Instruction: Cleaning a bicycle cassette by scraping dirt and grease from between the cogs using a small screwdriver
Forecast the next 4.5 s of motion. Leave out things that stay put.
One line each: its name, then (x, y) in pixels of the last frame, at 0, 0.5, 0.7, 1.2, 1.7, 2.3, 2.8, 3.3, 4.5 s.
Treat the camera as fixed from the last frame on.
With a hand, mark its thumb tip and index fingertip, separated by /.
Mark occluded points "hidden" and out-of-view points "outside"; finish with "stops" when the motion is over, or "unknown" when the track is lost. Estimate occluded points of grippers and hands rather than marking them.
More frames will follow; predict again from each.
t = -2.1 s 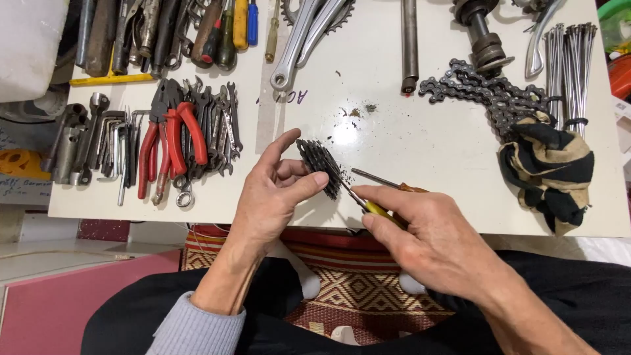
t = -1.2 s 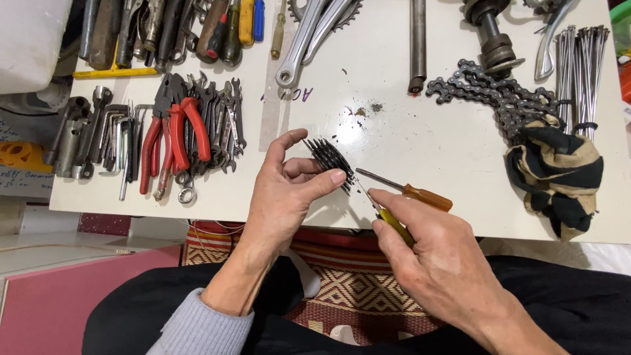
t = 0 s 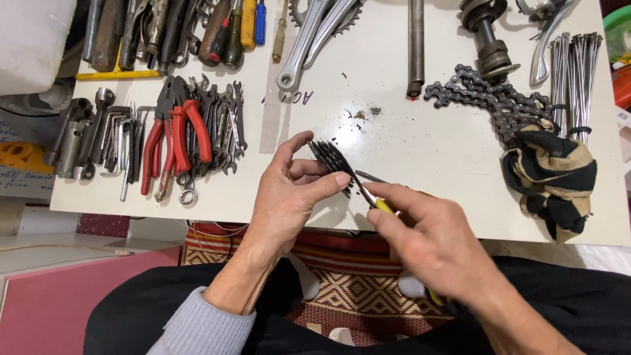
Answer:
yellow-handled scraping tool: (381, 205) (381, 216) (376, 217) (376, 221) (376, 217) (393, 218) (380, 210) (378, 208) (373, 208)
left hand: (342, 182)/(310, 134) (340, 182)/(310, 136) (339, 181)/(308, 137) (326, 167)/(303, 135) (329, 172)/(309, 138) (330, 179)/(313, 140) (324, 172)/(312, 137) (332, 178)/(314, 141) (333, 177)/(312, 138)
right hand: (377, 220)/(365, 191) (382, 230)/(372, 196) (377, 232)/(370, 198) (373, 235)/(364, 203) (373, 229)/(363, 197) (390, 232)/(372, 212) (381, 224)/(364, 193) (374, 222)/(363, 190) (368, 219)/(361, 187)

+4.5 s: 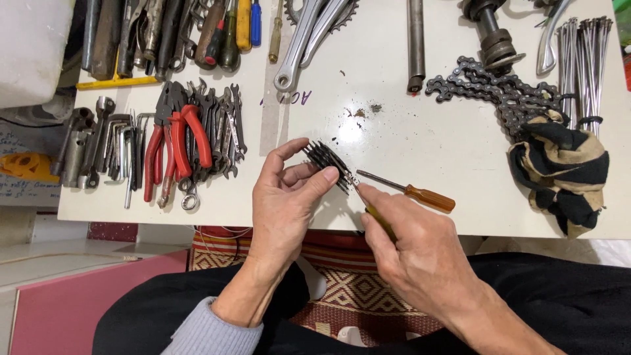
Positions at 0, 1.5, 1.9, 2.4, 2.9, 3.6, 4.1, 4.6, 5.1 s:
black bicycle cassette: (328, 164) (328, 165) (327, 164) (321, 156) (320, 155) (324, 158) (326, 160) (317, 157) (316, 158)
yellow-handled scraping tool: (372, 210) (381, 220) (379, 213) (384, 212) (380, 211) (377, 208) (377, 209) (375, 219) (373, 217)
left hand: (331, 179)/(308, 140) (333, 183)/(309, 145) (328, 177)/(304, 141) (311, 158)/(295, 129) (308, 154)/(294, 127) (317, 164)/(297, 132) (323, 169)/(301, 135) (334, 185)/(305, 146) (315, 168)/(283, 134)
right hand: (367, 221)/(359, 188) (381, 232)/(370, 199) (376, 227)/(365, 194) (385, 226)/(370, 192) (377, 221)/(367, 188) (368, 219)/(360, 186) (370, 220)/(360, 187) (369, 232)/(363, 199) (367, 228)/(360, 195)

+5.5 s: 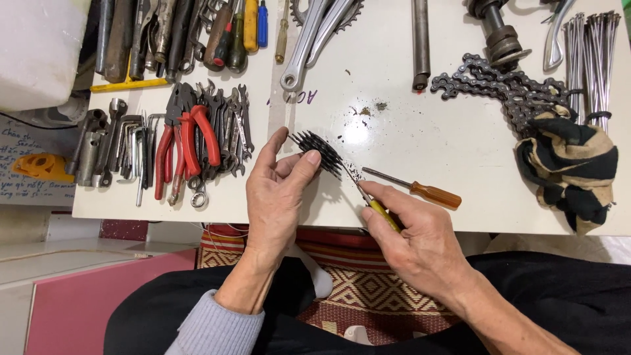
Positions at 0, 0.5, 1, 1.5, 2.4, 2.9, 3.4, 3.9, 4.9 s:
black bicycle cassette: (318, 153) (320, 154) (324, 159) (327, 162) stops
left hand: (314, 160)/(285, 131) (317, 164)/(289, 130) (323, 170)/(296, 131) (328, 181)/(304, 134) (333, 183)/(306, 139) stops
right hand: (368, 218)/(361, 185) (365, 215)/(360, 182) (367, 213)/(356, 179) (383, 218)/(364, 191) (382, 221)/(369, 187) (379, 220)/(366, 189) (374, 222)/(366, 187) (368, 218)/(359, 186) (379, 218)/(373, 188)

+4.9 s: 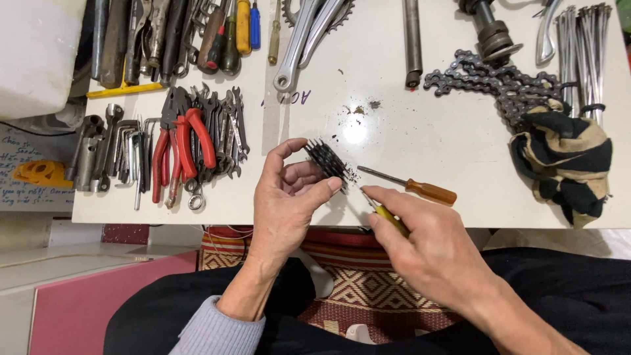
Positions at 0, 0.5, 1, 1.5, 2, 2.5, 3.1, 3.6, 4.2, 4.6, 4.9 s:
left hand: (332, 186)/(306, 143) (332, 189)/(304, 144) (331, 185)/(304, 141) (326, 179)/(299, 141) (323, 177)/(296, 140) (324, 179)/(295, 142) (326, 181)/(296, 144) (328, 181)/(299, 143) (314, 170)/(290, 144) (310, 169)/(288, 143) (324, 179)/(295, 146)

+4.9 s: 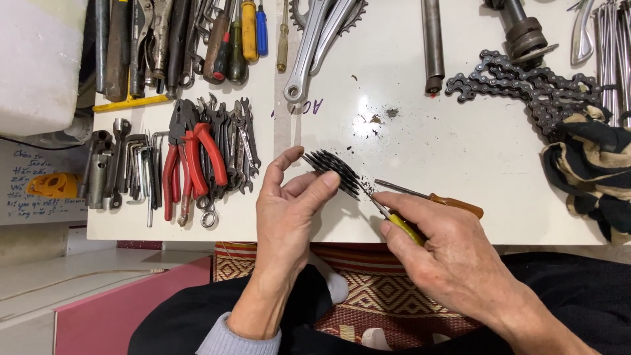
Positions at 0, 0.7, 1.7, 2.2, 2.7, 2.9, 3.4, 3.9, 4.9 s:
yellow-handled scraping tool: (395, 219) (389, 217) (389, 226) (391, 231) (392, 229) (393, 230) (392, 228) stops
left hand: (332, 183)/(302, 148) (351, 203)/(318, 157) (341, 194)/(307, 150) (349, 196)/(321, 151) (351, 198)/(323, 154) (352, 198)/(324, 154) (351, 197)/(323, 153) (353, 197)/(327, 153) (344, 196)/(320, 149)
right hand: (387, 229)/(375, 199) (380, 224)/(366, 198) (381, 236)/(372, 205) (382, 240)/(376, 213) (382, 237)/(372, 213) (384, 237)/(374, 213) (382, 236)/(372, 211) stops

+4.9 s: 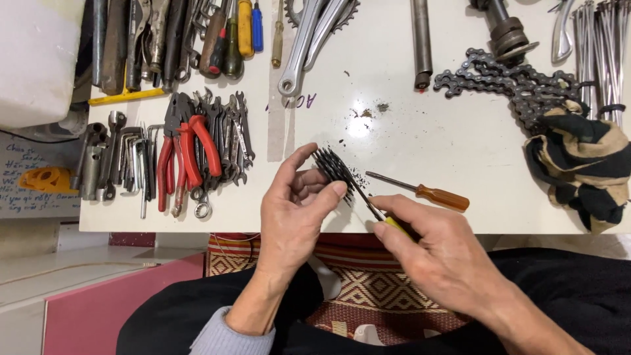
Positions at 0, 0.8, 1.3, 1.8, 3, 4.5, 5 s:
yellow-handled scraping tool: (389, 221) (389, 212) (386, 208) (384, 216) (383, 224) (378, 229) (377, 230)
right hand: (382, 233)/(368, 205) (385, 224)/(369, 199) (378, 218)/(365, 197) (377, 225)/(362, 201) (377, 231)/(365, 210) (369, 234)/(365, 208) (368, 236)/(363, 209)

